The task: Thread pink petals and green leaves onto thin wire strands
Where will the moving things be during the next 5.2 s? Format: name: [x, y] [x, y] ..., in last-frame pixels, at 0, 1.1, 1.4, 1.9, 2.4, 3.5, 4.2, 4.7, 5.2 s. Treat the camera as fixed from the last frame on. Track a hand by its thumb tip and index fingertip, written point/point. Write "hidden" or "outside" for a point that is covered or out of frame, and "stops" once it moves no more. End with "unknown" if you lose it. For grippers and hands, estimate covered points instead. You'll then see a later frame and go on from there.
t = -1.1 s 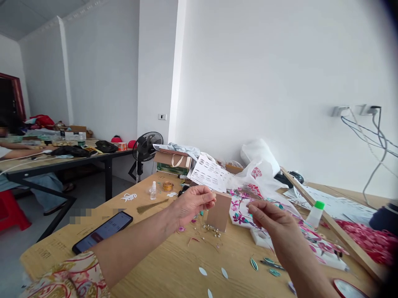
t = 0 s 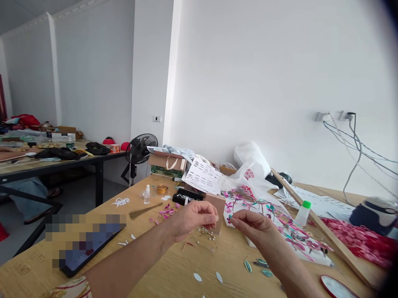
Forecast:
thin wire strand: [224, 219] [221, 218] [221, 219] [223, 221] [225, 221] [227, 218] [223, 212] [226, 216] [216, 215]
left hand: [221, 219]/[215, 223] [220, 217]/[217, 224] [219, 221]/[217, 228] [220, 226]/[218, 233] [221, 227]/[218, 234] [225, 220]/[219, 220] [215, 211]/[212, 215] [218, 214]/[215, 221] [216, 213]/[212, 217]
right hand: [231, 218]/[232, 227] [226, 215]/[223, 206] [226, 214]/[224, 214] [228, 213]/[225, 213] [233, 213]/[232, 216] [236, 210]/[238, 212] [234, 211]/[236, 212] [235, 209]/[237, 212] [236, 219]/[230, 211]

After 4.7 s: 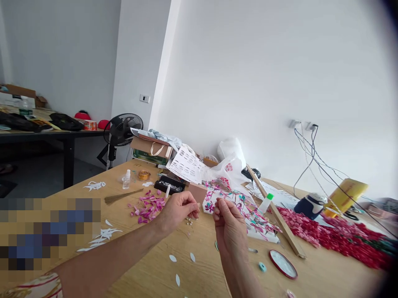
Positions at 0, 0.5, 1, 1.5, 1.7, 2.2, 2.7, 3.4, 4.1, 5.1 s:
thin wire strand: [208, 206] [199, 204] [200, 213] [202, 220] [205, 219] [208, 229] [207, 227] [205, 228] stops
pale pink thread: hidden [219, 279] [219, 280] [221, 281] [222, 282] [223, 281] [223, 283] [222, 286] [226, 288] [226, 287]
left hand: [201, 204]/[197, 209] [199, 203]/[194, 206] [202, 213]/[196, 216] [206, 220]/[199, 222] [206, 217]/[206, 214] [210, 228]/[211, 225] [208, 221]/[208, 221] [207, 225]/[203, 229] [208, 231]/[206, 238] [207, 228]/[205, 228]
right hand: [218, 200]/[219, 202] [219, 209]/[214, 202] [205, 220]/[200, 218] [205, 226]/[201, 230] [210, 228]/[207, 232] [207, 234]/[205, 236] [209, 235]/[207, 238] [209, 234]/[206, 235] [207, 233]/[205, 239] [207, 232]/[205, 240]

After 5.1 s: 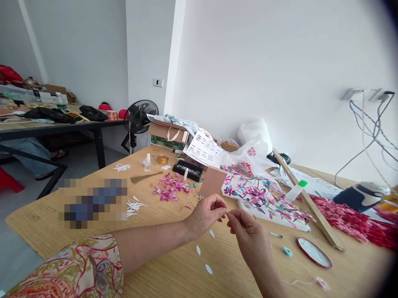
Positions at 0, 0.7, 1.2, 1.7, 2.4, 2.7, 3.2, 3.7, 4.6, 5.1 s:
white leaf-shaped paper cutout: [212, 233] [212, 233] [212, 233] [212, 233] [212, 233] [212, 233] [212, 233] [216, 232] [213, 219] [211, 219]
thin wire strand: [227, 212] [226, 212] [223, 212] [223, 211] [228, 214] [226, 215] [224, 216] [224, 217] [216, 219] [216, 218]
pale pink thread: [249, 265] [247, 265] [278, 282] [284, 280] [291, 286] [290, 285] [290, 285] [292, 286] hidden hidden
left hand: [229, 209]/[226, 209] [226, 210]/[220, 214] [226, 207]/[221, 213] [221, 207]/[217, 212] [193, 235]/[196, 232] [193, 230]/[195, 234] [212, 236]/[215, 232] [212, 235]/[212, 232] [217, 222]/[217, 221] [220, 217]/[216, 219]
right hand: [228, 214]/[225, 220] [226, 213]/[227, 222] [225, 216]/[222, 215] [227, 215]/[224, 220] [231, 214]/[230, 217] [229, 215]/[227, 219] [227, 216]/[225, 220] [227, 216]/[224, 221] [217, 220]/[218, 221] unknown

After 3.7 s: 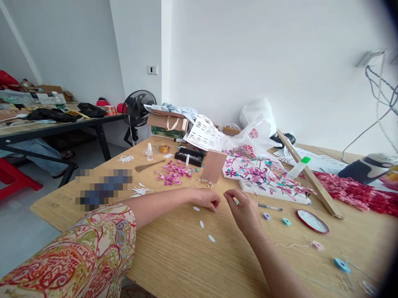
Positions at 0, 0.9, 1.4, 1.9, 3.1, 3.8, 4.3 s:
white leaf-shaped paper cutout: [217, 208] [213, 197] stops
thin wire strand: [224, 195] [217, 197] stops
pale pink thread: [286, 246] hidden hidden hidden [275, 242] stops
left hand: [214, 212]/[214, 209] [218, 200]/[218, 199] [220, 195]/[217, 197] [218, 202]/[217, 199] stops
right hand: [226, 194]/[224, 198] [218, 198]/[219, 199] unknown

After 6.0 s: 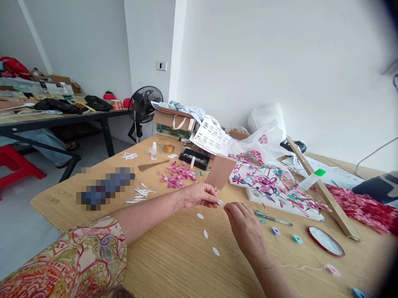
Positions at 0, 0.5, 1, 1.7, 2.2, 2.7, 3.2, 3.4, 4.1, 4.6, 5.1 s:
left hand: [222, 201]/[217, 200] [222, 201]/[215, 198] [224, 200]/[222, 197] [227, 205]/[224, 203] [230, 205]/[227, 203] [228, 198]/[227, 203] [228, 204]/[224, 207] [228, 205]/[223, 207] [225, 206]/[221, 211] [222, 208]/[219, 214] [224, 207]/[222, 215]
right hand: [226, 209]/[223, 213] [227, 207]/[224, 211] [228, 206]/[227, 208] [225, 207]/[224, 211] [225, 206]/[225, 214] [226, 205]/[227, 214] [224, 206]/[224, 213] [224, 206]/[224, 214] [223, 209]/[226, 219] stops

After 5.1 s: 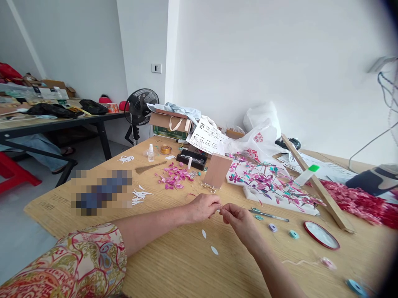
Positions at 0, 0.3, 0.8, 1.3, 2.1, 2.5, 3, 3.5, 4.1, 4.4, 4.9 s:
white leaf-shaped paper cutout: [220, 208] [220, 209] [216, 200] [218, 194] [215, 194] [216, 195] [220, 200] [221, 203] [220, 210] [220, 212] [220, 209]
thin wire strand: [220, 209] [220, 211] [218, 201] [219, 196] [216, 196] [216, 196] [223, 201] [223, 204] [222, 211] stops
pale pink thread: [291, 262] [292, 262] [293, 262] [293, 263] [285, 263] [273, 262] [292, 262] [298, 263] stops
left hand: [221, 205]/[219, 213] [223, 208]/[219, 212] [218, 199]/[214, 201] [217, 192]/[214, 198] [216, 193]/[215, 197] [218, 194]/[216, 198] [224, 201]/[219, 205] [222, 203]/[219, 207] [223, 209]/[219, 212] stops
right hand: [220, 210]/[223, 219] [220, 210]/[225, 220] [224, 204]/[226, 212] [224, 203]/[224, 206] [213, 207]/[215, 213] [210, 213]/[210, 219] [229, 204]/[225, 204] [225, 206]/[223, 211] [224, 210]/[225, 217] [223, 211]/[227, 220] [224, 208]/[224, 218]

